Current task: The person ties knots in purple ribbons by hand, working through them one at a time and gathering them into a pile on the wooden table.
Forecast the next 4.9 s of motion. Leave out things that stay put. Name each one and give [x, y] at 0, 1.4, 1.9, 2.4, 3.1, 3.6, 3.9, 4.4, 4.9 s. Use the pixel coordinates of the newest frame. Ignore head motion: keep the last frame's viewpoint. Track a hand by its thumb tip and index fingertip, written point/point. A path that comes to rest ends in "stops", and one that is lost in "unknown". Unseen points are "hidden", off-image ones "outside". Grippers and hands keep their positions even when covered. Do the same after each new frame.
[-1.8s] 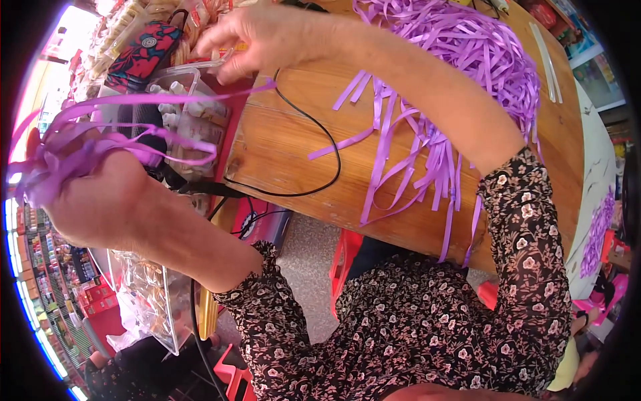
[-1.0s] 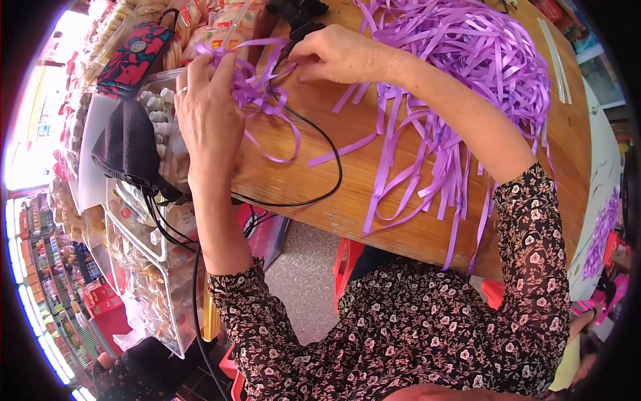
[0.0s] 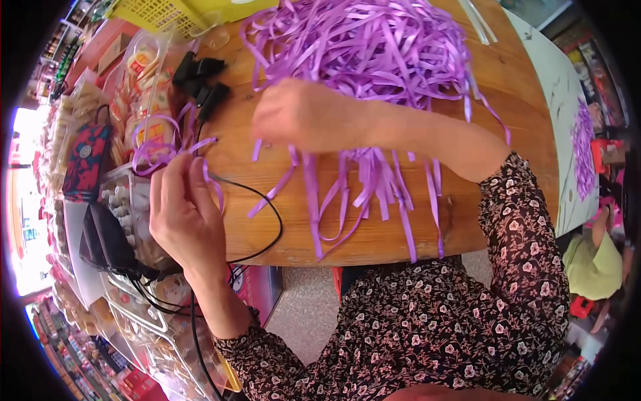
single purple ribbon strand: hidden [509, 103] [493, 109] [485, 117] [493, 121] [486, 126] [499, 116] [490, 116] [498, 123]
left hand: [194, 163]/[187, 153] [503, 110]/[509, 100] [459, 105]/[460, 100] [453, 114]/[468, 86] [484, 120]/[482, 120] [481, 116]/[480, 113] [495, 120]/[496, 115] [490, 120]/[490, 117] [494, 126]/[494, 120]
right hand: [275, 136]/[262, 130] [520, 110]/[516, 106] [521, 115]/[521, 112] [504, 121]/[504, 116] [504, 129]/[504, 120] [497, 141]/[493, 135] [503, 128]/[500, 116] [492, 125]/[495, 113] [502, 130]/[501, 121]

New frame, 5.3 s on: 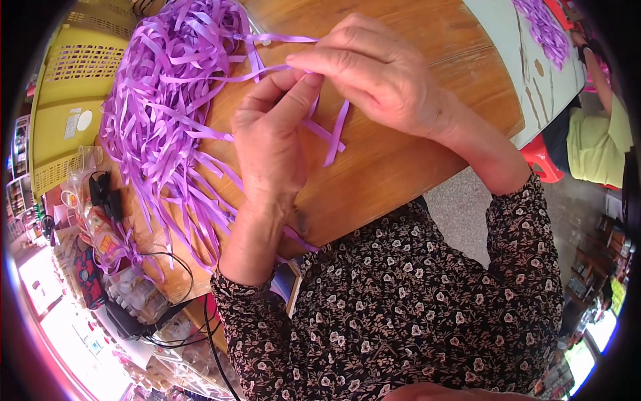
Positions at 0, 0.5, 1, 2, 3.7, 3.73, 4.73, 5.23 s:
single purple ribbon strand: [309, 72] [299, 70] [312, 69] [315, 73] [321, 83] [321, 83] [309, 82] [316, 85]
left hand: [309, 79]/[309, 68] [296, 74]/[294, 73] [305, 78]/[299, 73] [317, 83]/[311, 69] [309, 93]/[308, 76] [309, 95]/[310, 78] [301, 96]/[300, 79] [315, 100]/[314, 88]
right hand: [326, 77]/[309, 61] [332, 63]/[318, 40] [329, 64]/[325, 69] [331, 66]/[324, 76] [334, 84]/[339, 73] [333, 84]/[334, 71] [331, 88]/[326, 77] [337, 93]/[332, 80]

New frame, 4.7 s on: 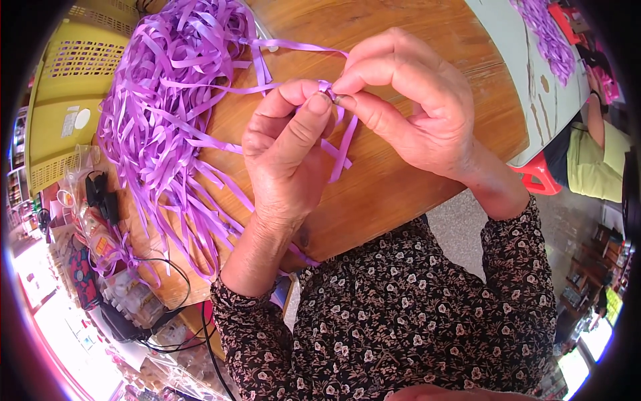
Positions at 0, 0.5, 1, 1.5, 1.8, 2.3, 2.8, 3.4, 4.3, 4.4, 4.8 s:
single purple ribbon strand: [327, 89] [334, 93] [335, 95] [325, 90] [324, 90] [338, 97] [332, 89] [331, 77] [339, 95] [338, 86] [311, 53]
left hand: [317, 105]/[317, 86] [332, 110]/[332, 97] [327, 111]/[324, 93] [321, 105]/[318, 88] [320, 106]/[318, 89] [337, 111]/[331, 94] [329, 107]/[327, 90] [317, 96]/[326, 93] [311, 97]/[307, 90] [313, 91]/[306, 79] [304, 89]/[300, 80]
right hand: [350, 98]/[348, 86] [356, 103]/[352, 89] [364, 96]/[365, 83] [346, 108]/[338, 82] [352, 99]/[343, 84] [359, 99]/[357, 92] [368, 76]/[360, 65] [387, 56]/[376, 39] [373, 119]/[357, 110] [378, 98]/[346, 88] [360, 79]/[313, 43]

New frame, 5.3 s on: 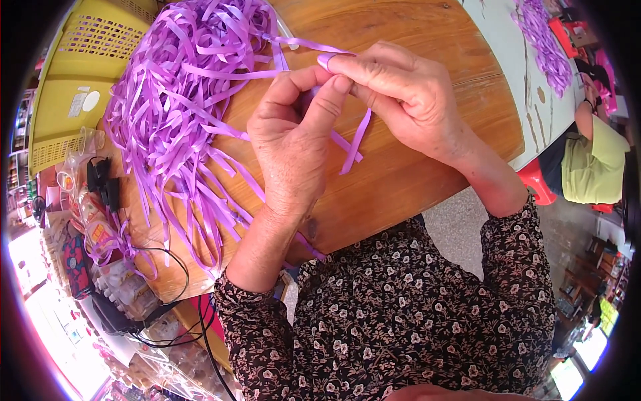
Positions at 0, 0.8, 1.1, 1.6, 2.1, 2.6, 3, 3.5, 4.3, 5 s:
single purple ribbon strand: [327, 62] [333, 84] [323, 85] [314, 76] [319, 72] [317, 69] [315, 77] [332, 70] [338, 86] [334, 80]
left hand: [337, 80]/[335, 72] [331, 89]/[334, 86] [325, 90]/[330, 89] [314, 79]/[312, 77] [312, 81]/[310, 70] [307, 77]/[311, 66] [311, 82]/[314, 70] [326, 91]/[322, 73] [323, 87]/[322, 78] [312, 92]/[307, 82]
right hand: [355, 84]/[329, 60] [357, 83]/[341, 78] [361, 93]/[337, 76] [342, 79]/[333, 53] [331, 74]/[320, 76] [338, 75]/[331, 64] [350, 68]/[342, 61] [356, 67]/[360, 61] [360, 67]/[338, 53] [370, 73]/[355, 50]

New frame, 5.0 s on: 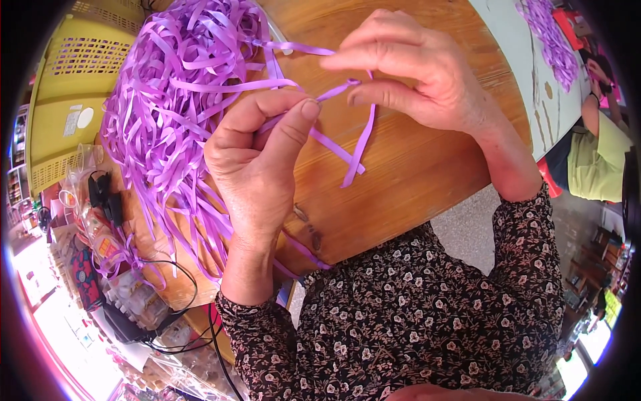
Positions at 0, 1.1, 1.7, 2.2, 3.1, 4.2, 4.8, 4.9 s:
single purple ribbon strand: [330, 93] [317, 90] [306, 94] [254, 132] [259, 131] [263, 121] [270, 132] [269, 141]
left hand: [308, 107]/[302, 96] [287, 106]/[282, 98] [255, 125]/[262, 115] [215, 166]/[216, 153] [221, 161]/[209, 154] [274, 145]/[268, 131] [262, 140]/[264, 135] [257, 149]/[264, 143]
right hand: [369, 86]/[352, 61] [355, 99]/[339, 66] [298, 185]/[281, 152] [344, 134]/[308, 51] [338, 109]/[312, 66] [300, 136]/[262, 126] [292, 140]/[274, 123] [289, 149]/[270, 137]

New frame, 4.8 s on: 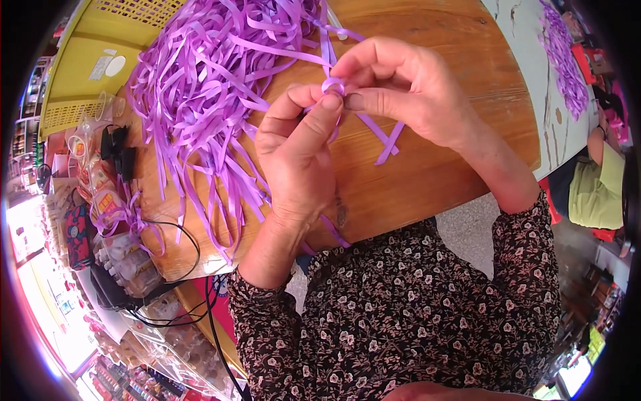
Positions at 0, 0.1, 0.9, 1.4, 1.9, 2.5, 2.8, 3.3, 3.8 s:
single purple ribbon strand: [334, 87] [332, 94] [349, 143] [338, 97] [330, 96] [337, 94] [344, 93] [349, 94] [347, 102]
left hand: [325, 93]/[328, 89] [320, 98]/[327, 96] [337, 110]/[334, 99] [338, 101]/[332, 96] [325, 107]/[323, 97] [333, 108]/[330, 94] [338, 101]/[339, 86] [330, 106]/[328, 91] [335, 106]/[335, 94]
right hand: [351, 99]/[338, 81] [350, 105]/[334, 91] [365, 107]/[367, 95] [355, 104]/[355, 94] [349, 88]/[339, 94] [356, 99]/[349, 86] [362, 93]/[360, 85] [365, 81]/[362, 71] [370, 113]/[356, 91]

